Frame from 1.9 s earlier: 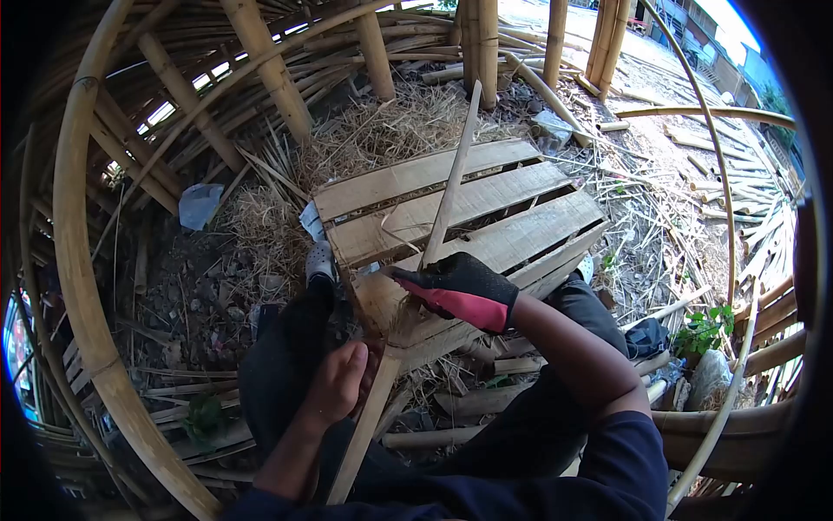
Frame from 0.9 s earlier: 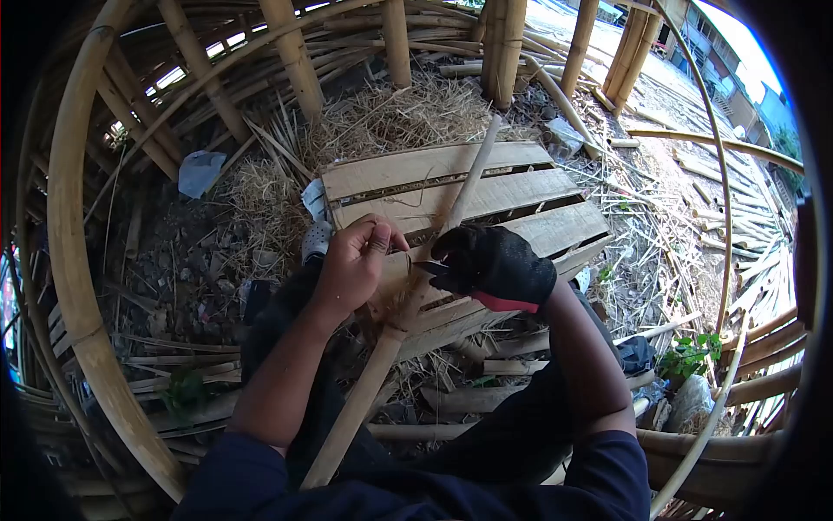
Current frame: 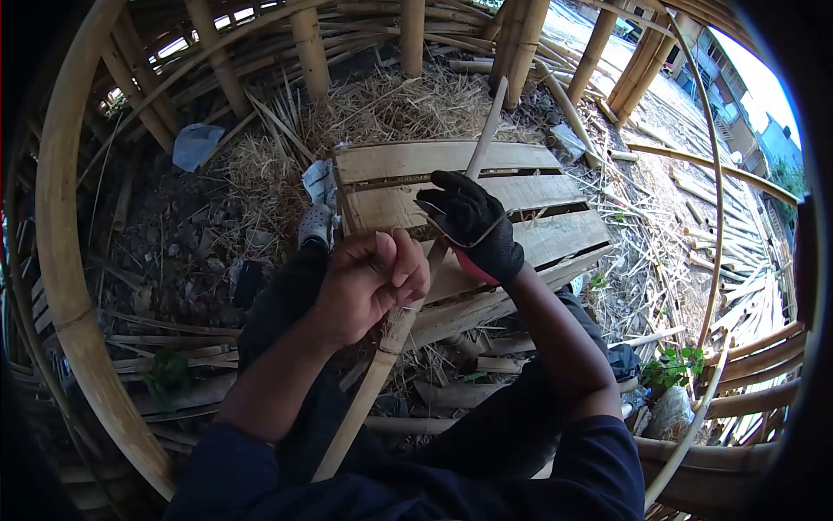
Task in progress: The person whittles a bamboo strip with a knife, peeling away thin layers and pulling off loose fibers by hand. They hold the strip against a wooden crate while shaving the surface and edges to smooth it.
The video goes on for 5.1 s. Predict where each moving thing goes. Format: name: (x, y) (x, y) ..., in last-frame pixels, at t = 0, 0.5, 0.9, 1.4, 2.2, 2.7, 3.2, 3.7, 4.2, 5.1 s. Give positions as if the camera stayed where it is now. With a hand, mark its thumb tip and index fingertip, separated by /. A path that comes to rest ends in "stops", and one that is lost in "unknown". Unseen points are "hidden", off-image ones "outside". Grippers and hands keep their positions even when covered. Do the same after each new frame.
long bamboo strip: (409, 310) (441, 315) (449, 314) (471, 313) (435, 276) (428, 311) (428, 290) (446, 277) (461, 265) (457, 268)
small knife: (432, 211) (458, 221) (473, 217) (502, 210) (499, 244) (443, 280) (440, 229) (454, 210) (469, 201) (463, 195)
left hand: (396, 241)/(396, 283) (377, 274)/(372, 328) (386, 312)/(380, 364) (454, 354)/(430, 367) (425, 176)/(432, 221) (476, 218)/(461, 262) (421, 266)/(407, 286) (444, 261)/(432, 278) (451, 234)/(424, 197) (442, 235)/(440, 247)
right hand: (434, 218)/(431, 198) (469, 224)/(492, 229) (486, 222)/(509, 226) (515, 216)/(513, 217) (503, 241)/(492, 252) (443, 276)/(440, 300) (460, 217)/(451, 251) (456, 231)/(451, 213) (472, 217)/(470, 207) (468, 212)/(458, 194)

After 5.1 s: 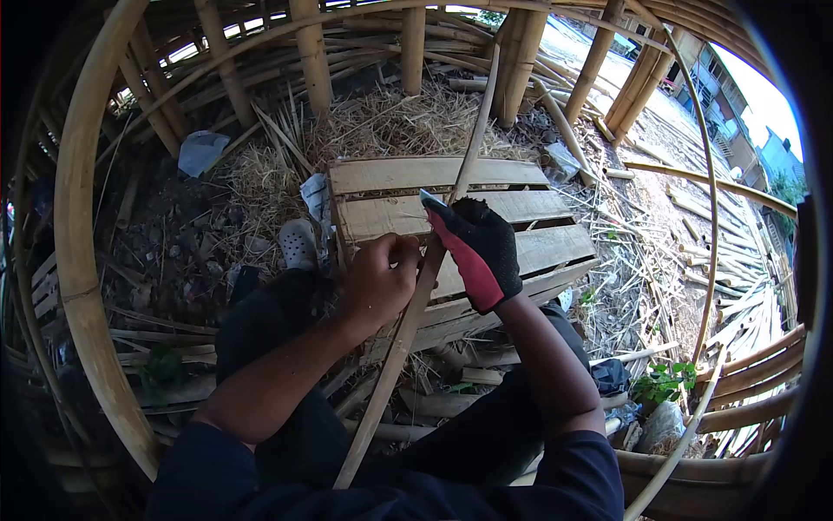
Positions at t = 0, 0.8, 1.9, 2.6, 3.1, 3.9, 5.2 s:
small knife: (433, 203) (430, 242) (436, 224) (437, 233) (435, 226) (434, 232) (424, 241)
left hand: (416, 241)/(415, 253) (425, 256)/(427, 297) (428, 271)/(440, 292) (421, 271)/(434, 295) (441, 266)/(442, 303) (424, 260)/(431, 294) (434, 287)/(432, 319)
right hand: (437, 219)/(430, 203) (439, 259)/(441, 266) (453, 245)/(446, 245) (455, 256)/(448, 243) (452, 252)/(447, 255) (447, 253)/(440, 242) (436, 259)/(424, 235)

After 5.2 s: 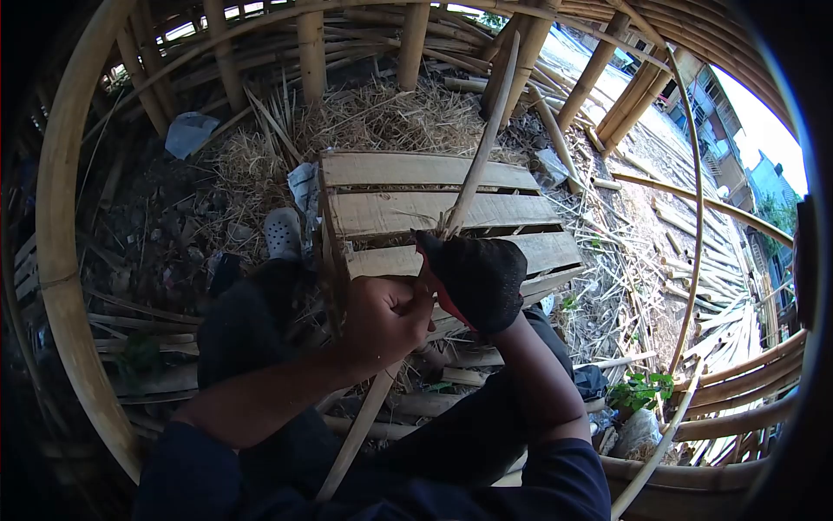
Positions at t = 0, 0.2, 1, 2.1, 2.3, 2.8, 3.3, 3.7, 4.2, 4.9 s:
long bamboo strip: (427, 280) (427, 286) (421, 279) (423, 285) (427, 290) (413, 265) (392, 263) (387, 259) (402, 270) (401, 270)
small knife: (423, 241) (427, 248) (423, 245) (421, 253) (425, 269) (429, 242) (418, 258) (413, 270) (399, 261) (403, 246)
left hand: (430, 288)/(426, 321) (436, 286)/(431, 324) (421, 298)/(412, 323) (426, 299)/(422, 325) (435, 295)/(431, 329) (420, 268)/(416, 303) (399, 272)/(380, 287) (394, 268)/(382, 283) (416, 287)/(387, 314) (413, 297)/(389, 320)
right hand: (434, 260)/(423, 234) (434, 257)/(431, 242) (432, 265)/(435, 259) (430, 265)/(439, 262) (430, 269)/(444, 268) (443, 254)/(427, 247) (432, 255)/(435, 272) (423, 278)/(428, 289) (419, 295)/(407, 287) (419, 258)/(416, 261)

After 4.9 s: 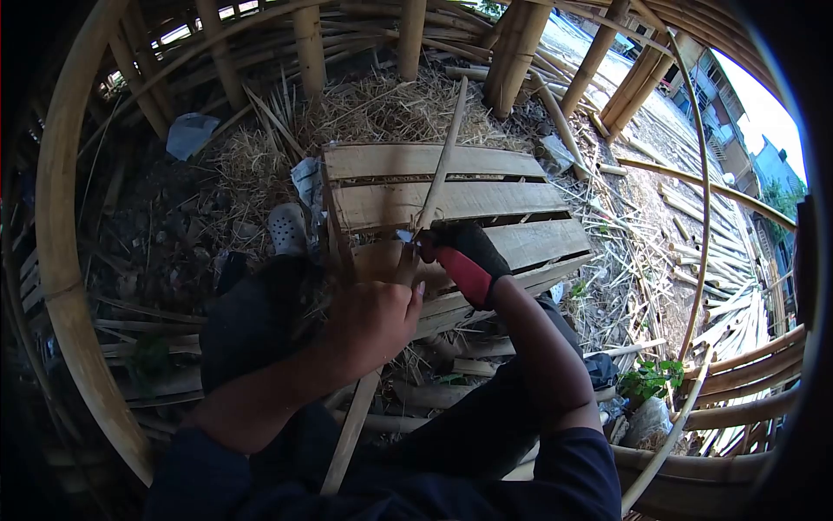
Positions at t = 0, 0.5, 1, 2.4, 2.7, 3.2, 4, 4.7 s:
long bamboo strip: (407, 263) (414, 254) (423, 252) (438, 242) (443, 225) (440, 228) (434, 223) (436, 235)
small knife: (409, 238) (422, 219) (443, 201) (459, 170) (468, 157) (462, 163) (464, 158) (456, 177)
left hand: (421, 290)/(397, 314) (416, 276)/(406, 277) (422, 247)/(405, 257) (440, 240)/(444, 280) (440, 228)/(442, 272) (434, 239)/(434, 284) (435, 231)/(438, 267) (437, 258)/(426, 288)
right hand: (426, 249)/(423, 253) (434, 228)/(427, 244) (449, 204)/(442, 218) (469, 169)/(456, 199) (480, 157)/(464, 174) (473, 166)/(471, 187) (472, 175)/(473, 187) (472, 191)/(460, 205)

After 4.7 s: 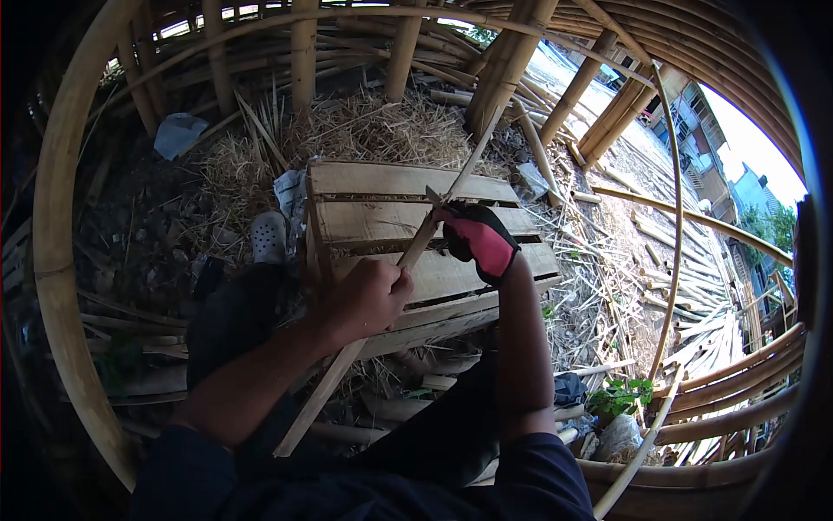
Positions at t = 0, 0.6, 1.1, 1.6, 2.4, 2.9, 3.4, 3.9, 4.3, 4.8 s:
long bamboo strip: (414, 251) (412, 252) (401, 253) (391, 265) (390, 260) (420, 261) (436, 268) (370, 238) (320, 208) (298, 229)
small knife: (435, 199) (428, 206) (424, 210) (415, 215) (408, 232) (448, 207) (590, 199) (526, 199) (541, 193) (420, 203)
left hand: (414, 272)/(402, 300) (412, 271)/(397, 300) (388, 253)/(377, 297) (389, 252)/(375, 269) (403, 259)/(391, 274) (420, 258)/(423, 285) (434, 281)/(440, 308) (380, 214)/(387, 243) (329, 181)/(340, 205) (320, 187)/(325, 212)
right hand: (449, 213)/(437, 225) (426, 213)/(431, 216) (432, 221)/(431, 211) (419, 215)/(419, 234) (416, 243)/(407, 241) (453, 208)/(450, 232) (612, 200)/(596, 195) (530, 201)/(512, 218) (563, 190)/(530, 203) (423, 215)/(417, 223)

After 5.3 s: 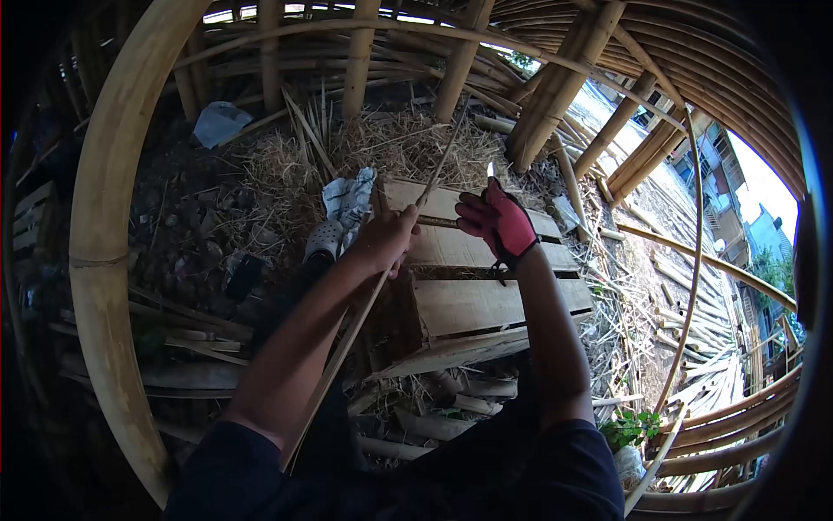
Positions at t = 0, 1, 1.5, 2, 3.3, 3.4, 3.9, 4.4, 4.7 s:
long bamboo strip: (391, 263) (446, 295) (436, 326) (446, 329) (445, 337) (453, 347) (460, 337) (451, 336) (451, 318)
small knife: (491, 176) (540, 243) (495, 285) (538, 270) (487, 294) (524, 268) (530, 260) (556, 267) (549, 276)
left hand: (415, 208)/(415, 237) (464, 276)/(470, 300) (463, 292)/(462, 334) (461, 310)/(469, 328) (469, 306)/(471, 328) (476, 317)/(475, 339) (476, 313)/(474, 339) (473, 312)/(480, 330) (468, 295)/(471, 315)
right hand: (497, 185)/(483, 199) (538, 264)/(538, 246) (501, 296)/(495, 286) (541, 278)/(537, 271) (507, 306)/(511, 300) (533, 282)/(536, 281) (535, 283)/(533, 271) (550, 290)/(546, 279) (547, 279)/(556, 295)

